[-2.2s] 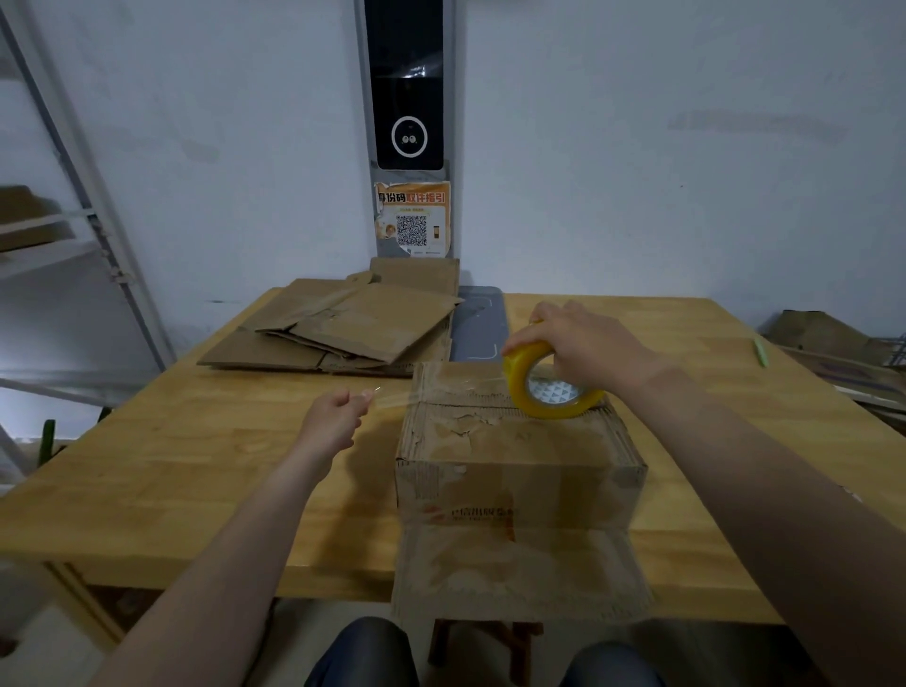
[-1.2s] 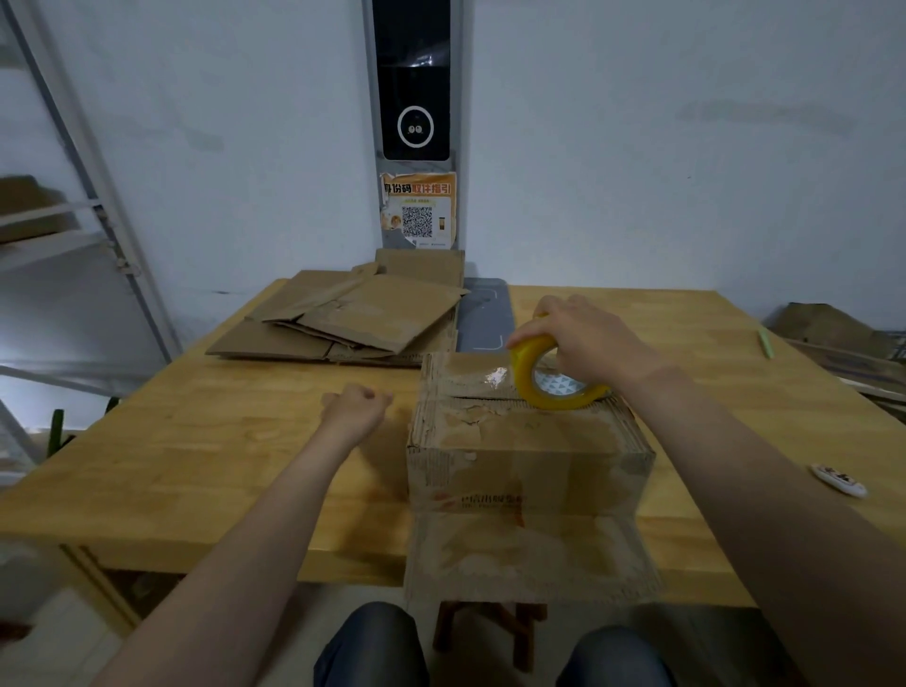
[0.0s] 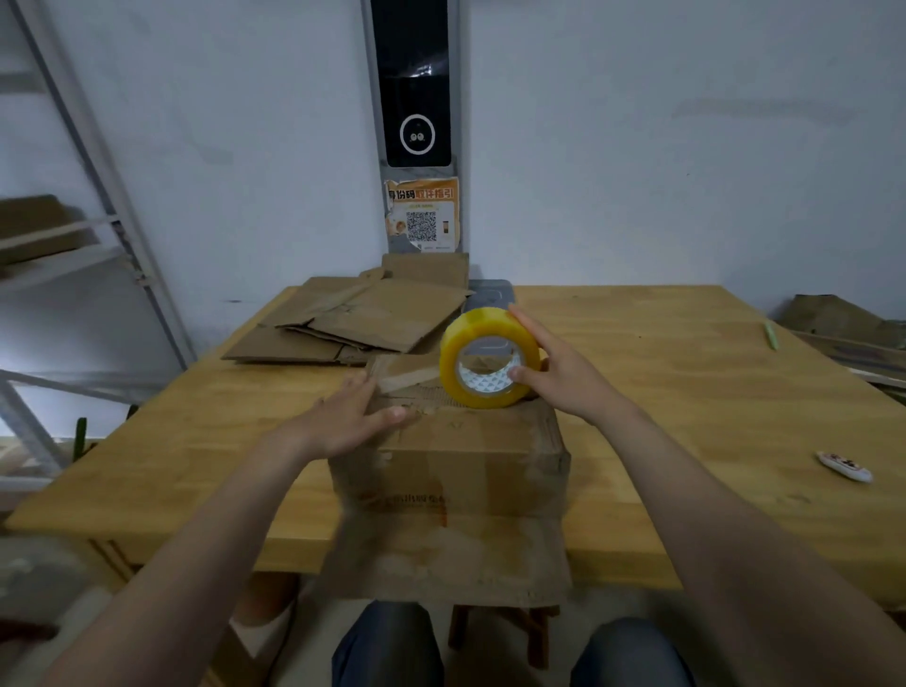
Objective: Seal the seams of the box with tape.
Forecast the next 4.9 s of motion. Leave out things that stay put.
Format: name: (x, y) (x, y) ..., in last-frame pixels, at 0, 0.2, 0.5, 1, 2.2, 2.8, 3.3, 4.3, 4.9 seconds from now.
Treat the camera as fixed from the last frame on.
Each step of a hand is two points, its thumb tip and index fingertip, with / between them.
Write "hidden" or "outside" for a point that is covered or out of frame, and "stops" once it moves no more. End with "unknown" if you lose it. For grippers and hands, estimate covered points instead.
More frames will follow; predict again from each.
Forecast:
brown cardboard box: (453, 446) (434, 453) (437, 451) (436, 452) (431, 449) (437, 445) (396, 445) (394, 449) (400, 442)
yellow roll of packing tape: (490, 358) (464, 363) (449, 363) (456, 363) (531, 360) (526, 364) (478, 369) (556, 419) (563, 443)
left hand: (406, 407)/(376, 372) (410, 419)/(373, 387) (440, 420)/(398, 386) (430, 411)/(390, 386) (475, 423)/(428, 384) (531, 417)/(472, 379) (487, 423)/(449, 384) (483, 423)/(429, 379) (512, 433)/(490, 383)
right hand: (507, 365)/(510, 302) (481, 366)/(479, 304) (466, 366)/(449, 302) (457, 355)/(419, 320) (527, 337)/(472, 341) (536, 349)/(492, 326) (490, 361)/(460, 319) (560, 410)/(516, 391) (567, 448)/(531, 410)

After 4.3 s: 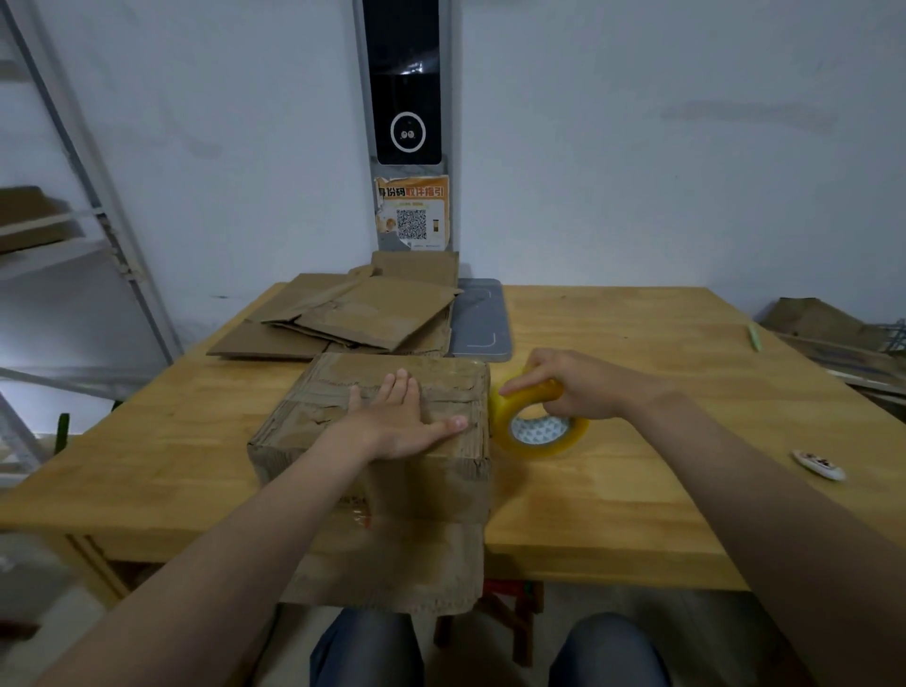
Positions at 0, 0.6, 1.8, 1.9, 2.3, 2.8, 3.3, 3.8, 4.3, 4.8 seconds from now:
brown cardboard box: (377, 445) (381, 435) (573, 411) (565, 406) (558, 389) stops
yellow roll of packing tape: (538, 416) (544, 440) (580, 522) (566, 508) (538, 481) (537, 482) (545, 483) (544, 524) (544, 535) (547, 521)
left hand: (465, 419)/(413, 375) (494, 430)/(474, 380) (530, 431)/(572, 412) (519, 424)/(556, 403) (518, 417)/(539, 384) (505, 407)/(528, 384) (555, 423)/(525, 416) (563, 450)/(549, 467) (561, 464)/(550, 477) (565, 455)/(556, 467)
right hand: (542, 408)/(498, 388) (547, 445)/(513, 407) (556, 516)/(573, 458) (532, 505)/(557, 450) (543, 421)/(539, 424) (538, 407)/(534, 388) (540, 420)/(530, 390) (541, 423)/(526, 387) (548, 433)/(535, 387) (547, 440)/(530, 384)

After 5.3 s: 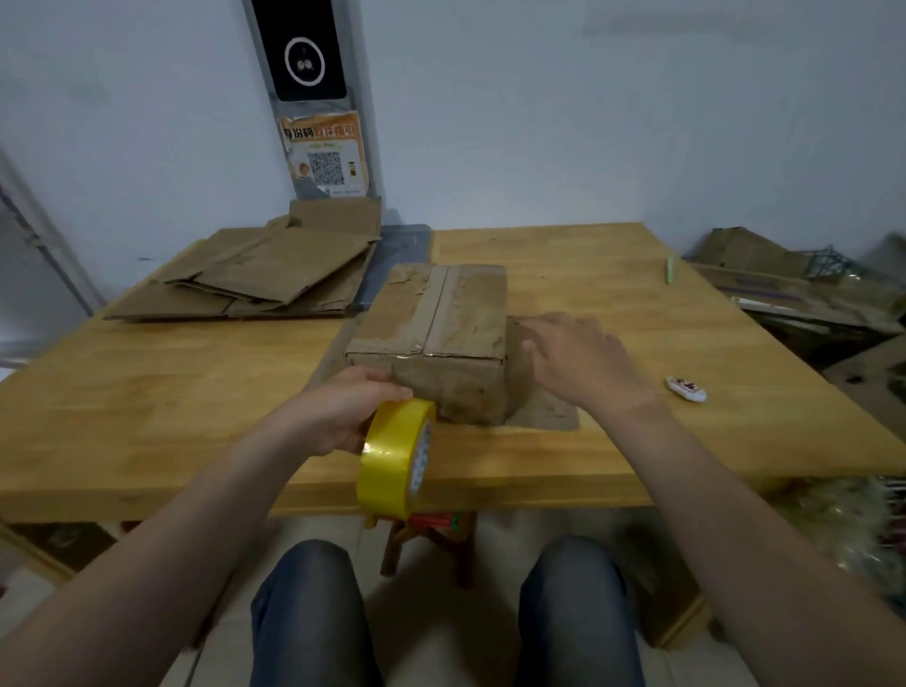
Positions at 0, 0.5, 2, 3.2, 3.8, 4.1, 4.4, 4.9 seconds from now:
yellow roll of packing tape: (396, 458) (396, 445) (395, 462) (396, 475) (403, 476) (400, 478) (399, 479) (378, 485)
small white oval box cutter: (685, 388) (696, 391) (467, 326) (424, 375) (422, 385) (440, 386) (451, 391) (464, 377)
left hand: (412, 392)/(401, 380) (414, 380)/(410, 382) (407, 400)/(397, 394) (406, 417)/(424, 417) (409, 416)/(428, 418) (416, 421)/(424, 414) (411, 425)/(421, 413) (394, 435)/(397, 420)
right hand: (528, 341)/(524, 323) (652, 403)/(652, 412) (458, 326)/(457, 323) (410, 382)/(416, 373) (409, 391)/(421, 384) (427, 390)/(446, 397) (444, 401)/(459, 402) (457, 387)/(459, 380)

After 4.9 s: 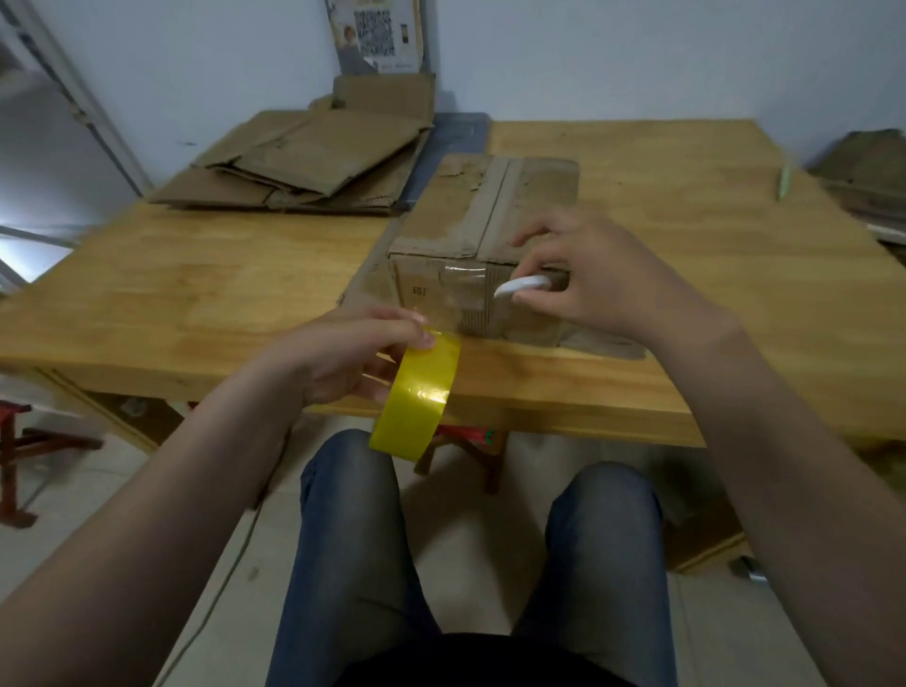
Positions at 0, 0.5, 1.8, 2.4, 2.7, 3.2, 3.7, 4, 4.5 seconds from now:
yellow roll of packing tape: (416, 395) (392, 371) (352, 278) (296, 229) (324, 199) (414, 183) (453, 229) (462, 240) (522, 287)
small white oval box cutter: (522, 286) (627, 322) (681, 348) stops
left hand: (437, 344)/(441, 329) (427, 339)/(418, 300) (370, 280)/(368, 219) (329, 206)/(312, 142) (338, 141)/(326, 111) (353, 115)/(345, 112) (399, 174)/(405, 193) (395, 175)/(397, 199) (359, 189)/(364, 211)
right hand: (513, 297)/(516, 290) (647, 311)/(630, 305) (454, 285)/(453, 233) (307, 232)/(327, 175) (311, 188)/(333, 118) (397, 173)/(374, 119) (449, 231)/(421, 174) (454, 252)/(420, 189) (516, 299)/(461, 256)

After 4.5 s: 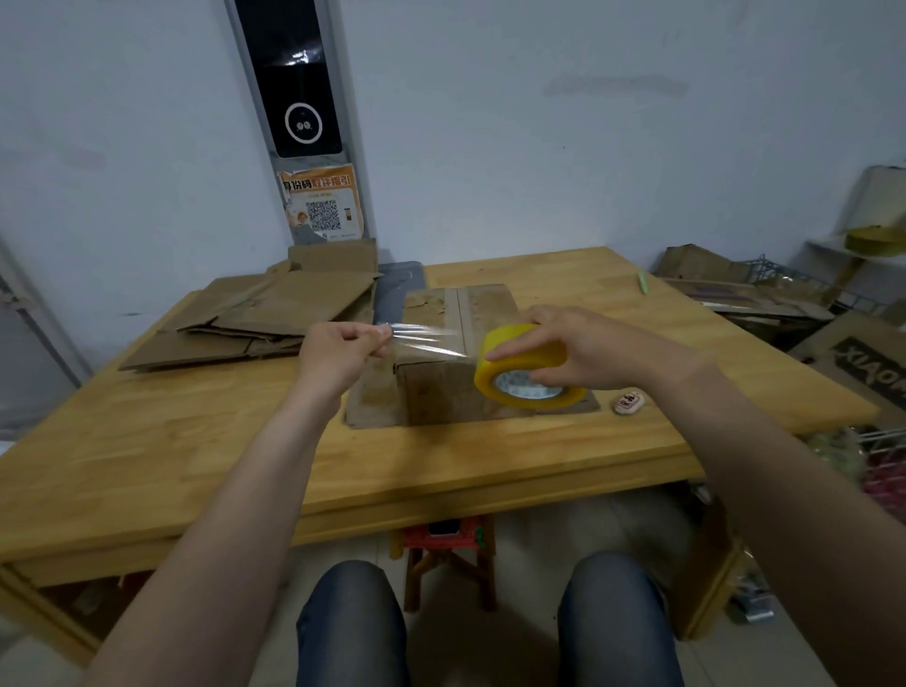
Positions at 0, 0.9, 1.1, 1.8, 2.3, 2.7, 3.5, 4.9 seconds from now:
brown cardboard box: (460, 354) (460, 354) (460, 354) (460, 354) (460, 354) (460, 354) (436, 349) (419, 352)
yellow roll of packing tape: (529, 368) (581, 353) (577, 351) (571, 359) (566, 362) (554, 364) (541, 365) (526, 368)
left hand: (388, 324)/(392, 338) (381, 348)/(388, 362) (374, 350)/(382, 365) (375, 361)/(381, 366) (384, 360)/(388, 364) (376, 364)/(365, 331) (463, 376)/(443, 343) (489, 383)/(479, 355)
right hand: (524, 378)/(485, 355) (582, 361)/(545, 352) (575, 362)/(539, 353) (568, 365)/(526, 346) (564, 365)/(522, 350) (550, 372)/(509, 352) (540, 373)/(498, 352) (517, 384)/(503, 341)

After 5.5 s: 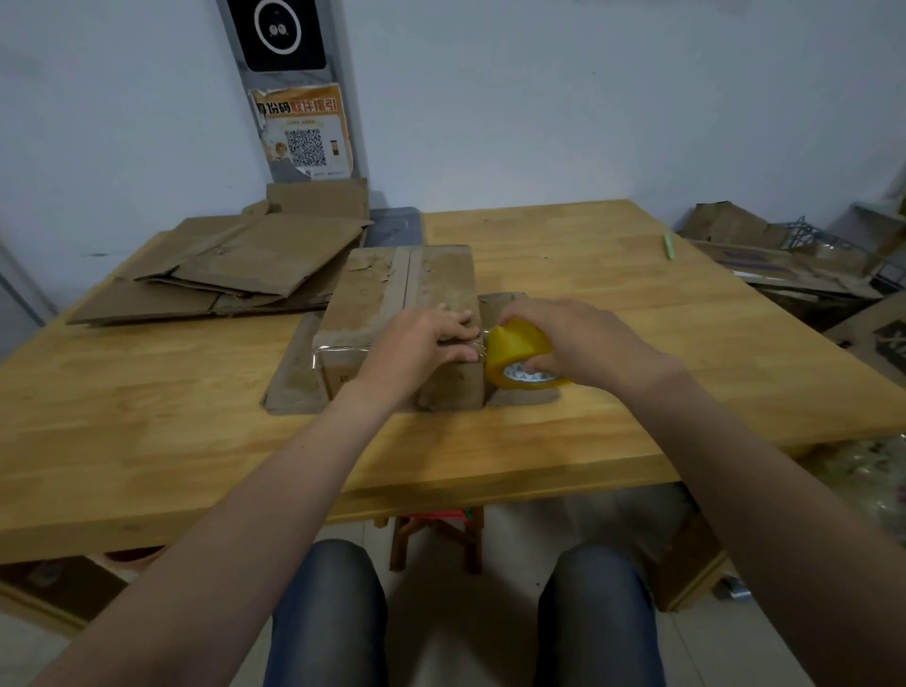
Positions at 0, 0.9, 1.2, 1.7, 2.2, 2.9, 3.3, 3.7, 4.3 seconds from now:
brown cardboard box: (401, 326) (400, 328) (397, 328) (397, 329) (374, 340) (385, 338) (387, 337) (389, 342) (381, 347)
yellow roll of packing tape: (527, 356) (520, 371) (520, 370) (518, 373) (499, 381) (508, 366) (501, 363) (504, 378) (491, 390)
left hand: (474, 361)/(475, 329) (336, 361)/(347, 322) (310, 364)/(340, 329) (319, 368)/(337, 331) (408, 373)/(420, 339) (457, 365)/(429, 362) (462, 361)/(427, 365) (450, 376)/(416, 382) (438, 386)/(412, 374)
right hand: (524, 364)/(498, 320) (530, 339)/(454, 323) (529, 339)/(453, 325) (521, 345)/(451, 321) (482, 392)/(460, 328) (501, 392)/(482, 363) (488, 385)/(469, 356) (500, 396)/(480, 345) (471, 399)/(451, 364)

